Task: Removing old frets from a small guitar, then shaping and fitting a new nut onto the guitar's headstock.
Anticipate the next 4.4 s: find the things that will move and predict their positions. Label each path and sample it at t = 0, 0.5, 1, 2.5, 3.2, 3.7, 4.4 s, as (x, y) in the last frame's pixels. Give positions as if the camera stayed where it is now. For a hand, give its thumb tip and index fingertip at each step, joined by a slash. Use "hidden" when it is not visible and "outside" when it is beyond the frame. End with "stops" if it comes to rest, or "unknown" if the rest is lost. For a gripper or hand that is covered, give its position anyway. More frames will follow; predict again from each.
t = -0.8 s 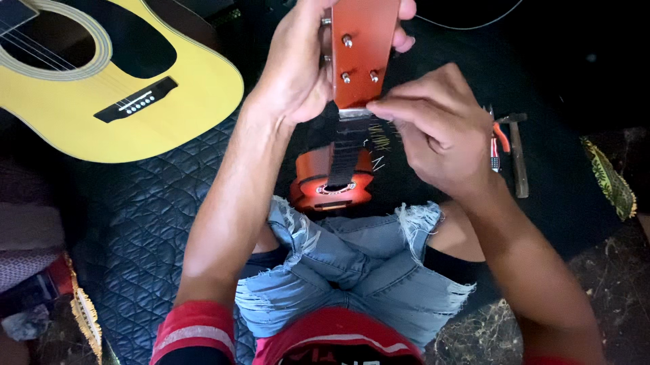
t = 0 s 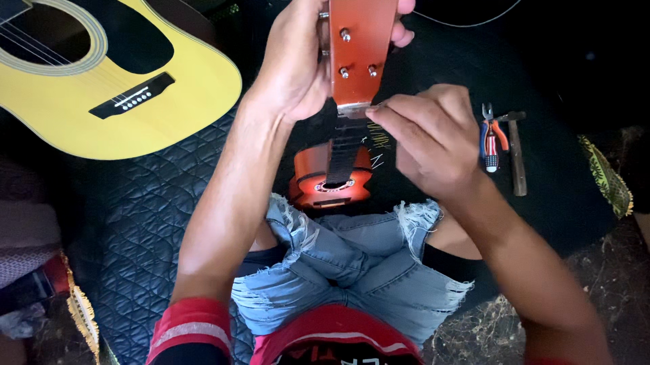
small orange guitar: (350, 122) (350, 127) (348, 130) (347, 132) (350, 134) (352, 135) (356, 140)
small metal blade: (361, 112) (366, 115) (368, 125) (361, 128) (362, 119) (359, 122) (374, 152)
left hand: outside outside/(394, 5) outside/(395, 8) outside/(388, 13) outside/(393, 16) outside/(396, 16) (344, 8)/(405, 18)
right hand: (394, 115)/(374, 108) (396, 107)/(383, 113) (389, 116)/(387, 118) (406, 126)/(377, 128) (401, 121)/(379, 120) (394, 118)/(373, 121) (395, 140)/(395, 137)

